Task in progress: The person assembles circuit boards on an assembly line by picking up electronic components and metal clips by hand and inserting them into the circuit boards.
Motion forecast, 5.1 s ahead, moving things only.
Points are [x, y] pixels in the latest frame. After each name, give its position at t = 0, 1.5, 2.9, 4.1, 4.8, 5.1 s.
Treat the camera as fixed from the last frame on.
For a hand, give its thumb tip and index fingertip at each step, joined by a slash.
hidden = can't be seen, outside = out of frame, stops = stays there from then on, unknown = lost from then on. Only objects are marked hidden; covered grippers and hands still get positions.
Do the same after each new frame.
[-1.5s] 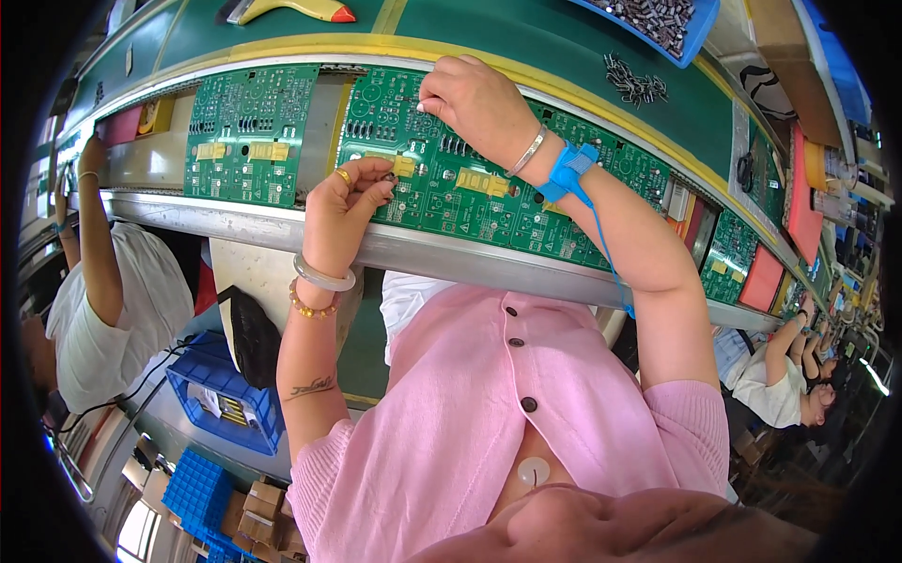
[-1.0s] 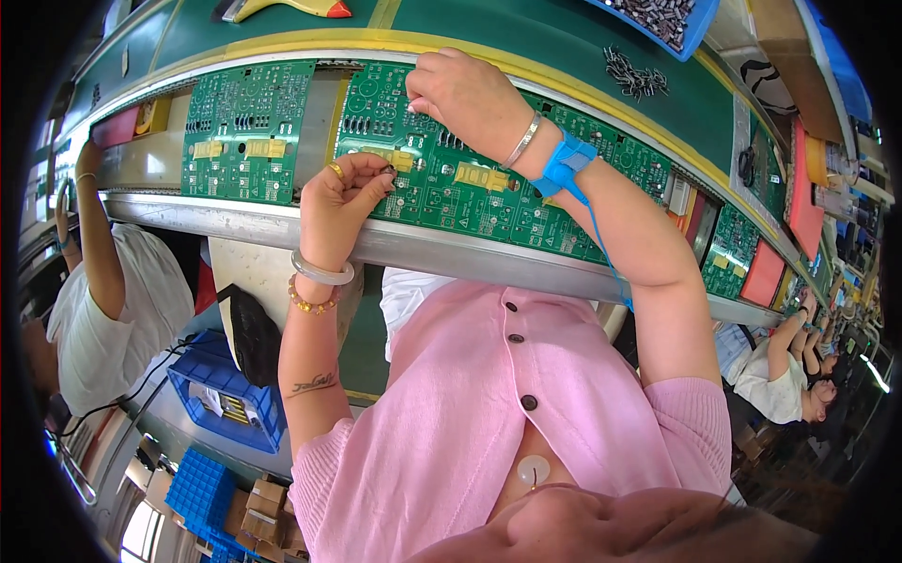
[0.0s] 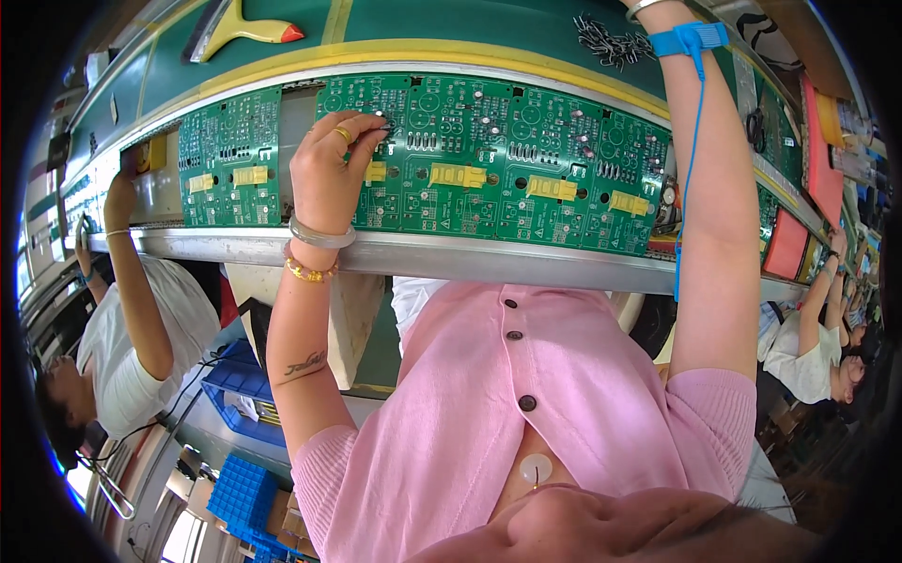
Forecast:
left hand: [378, 139]/[377, 128] [370, 164]/[363, 139] [385, 220]/[387, 211] [578, 67]/[575, 57] [548, 65]/[552, 54] [530, 104]/[532, 94]
right hand: outside [417, 77]/[411, 68] [500, 157]/[511, 148] [619, 73]/[625, 68] [610, 75]/[624, 69] [636, 121]/[639, 113]

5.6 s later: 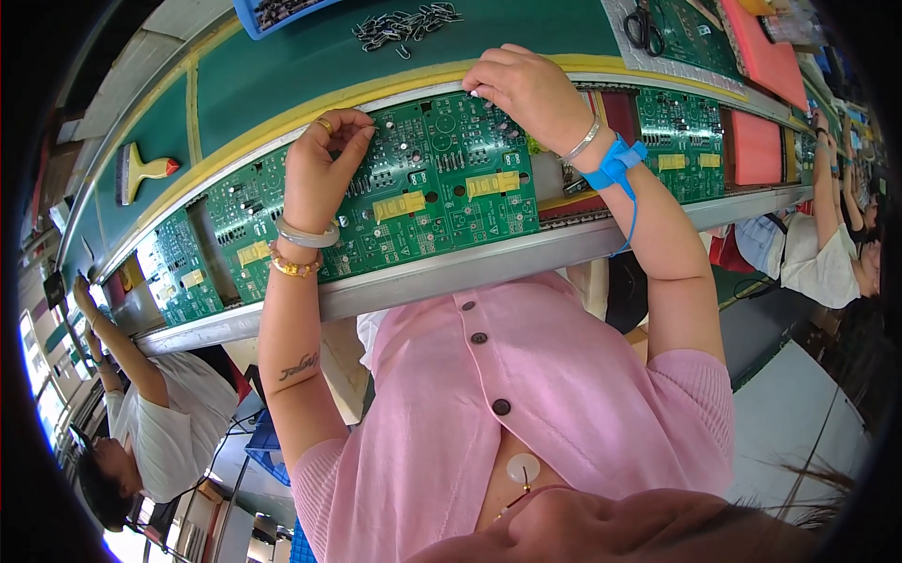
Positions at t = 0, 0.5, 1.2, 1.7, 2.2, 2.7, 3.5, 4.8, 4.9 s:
left hand: [369, 132]/[367, 122] [365, 132]/[365, 121] [347, 128]/[348, 119] [361, 122]/[362, 116] [368, 124]/[367, 116] [374, 51]/[368, 45] [352, 160]/[355, 146] [365, 137]/[361, 133] [363, 136]/[359, 133]
right hand: [478, 93]/[477, 85] [473, 100]/[468, 94] [431, 89]/[434, 81] [444, 199]/[451, 191] [447, 197]/[453, 190] [511, 147]/[509, 136] [493, 107]/[496, 104] [463, 21]/[465, 16] [465, 18]/[469, 14]

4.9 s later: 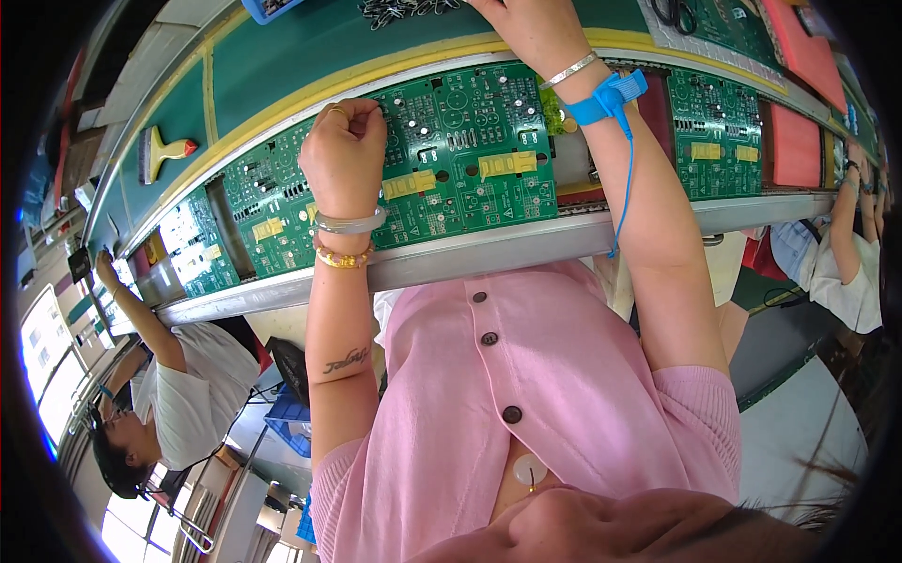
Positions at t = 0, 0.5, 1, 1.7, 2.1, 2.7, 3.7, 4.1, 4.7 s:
green circuit board panel with four yellow connectors: [361, 170] [361, 170] [361, 170] [361, 170] [361, 170] [361, 170] [361, 170] [361, 170] [419, 153]
left hand: [376, 114]/[372, 111] [375, 106]/[373, 105] [371, 24]/[362, 17] [356, 98]/[360, 83] [363, 110]/[363, 100] [366, 118]/[368, 108] [367, 111]/[368, 103] [368, 116]/[372, 103] [381, 263]/[332, 203]
right hand: outside outside [506, 83]/[506, 75] [495, 78]/[487, 71] [505, 77]/[495, 70] [478, 131]/[469, 117] [460, 272]/[449, 262] [459, 271]/[448, 264] [475, 10]/outside

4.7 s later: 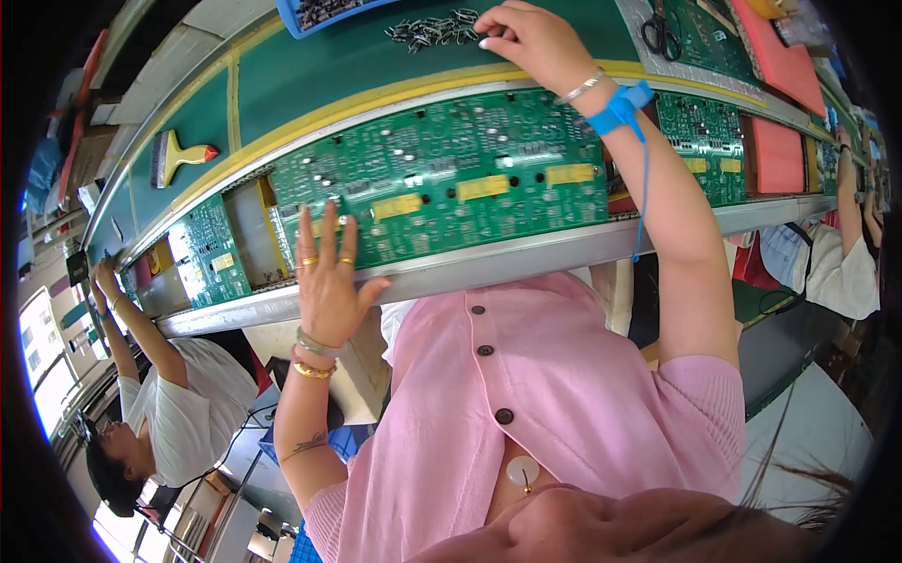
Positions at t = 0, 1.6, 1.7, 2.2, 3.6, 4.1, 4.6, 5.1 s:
green circuit board panel with four yellow connectors: [434, 173] [532, 161] stops
small black capacitor: hidden hidden hidden hidden [510, 155] [494, 117] hidden hidden
left hand: [396, 277]/[349, 218] [337, 133]/[337, 125] [337, 160]/[341, 152] [374, 129]/[373, 122] [422, 48]/[423, 41] [375, 149]/[378, 139] [384, 194]/[382, 180] [389, 195]/[389, 182]
right hand: [490, 42]/[492, 32] [460, 98]/[451, 91] [437, 79]/[428, 72] [391, 79]/[394, 72] [520, 164]/[516, 150] [505, 118]/[505, 109] [494, 113]/[495, 109] [498, 104]/[503, 105]

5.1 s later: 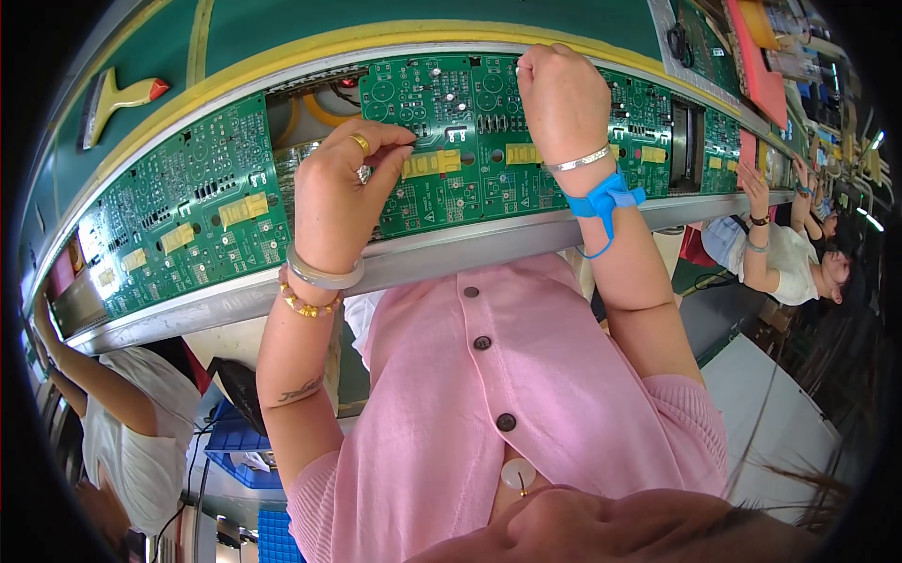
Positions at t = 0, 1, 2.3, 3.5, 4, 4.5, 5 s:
left hand: [404, 154]/[406, 138] [384, 87]/[382, 82] [481, 1]/outside [447, 19]/[448, 7] [362, 94]/[374, 79] [368, 94]/[369, 86] [372, 85]/[373, 79]
right hand: [530, 71]/[534, 72] [551, 68]/[552, 61] [532, 86]/[531, 77] [519, 72]/[516, 67] [502, 23]/[507, 9] [450, 266]/[451, 255] [449, 271]/[451, 261]

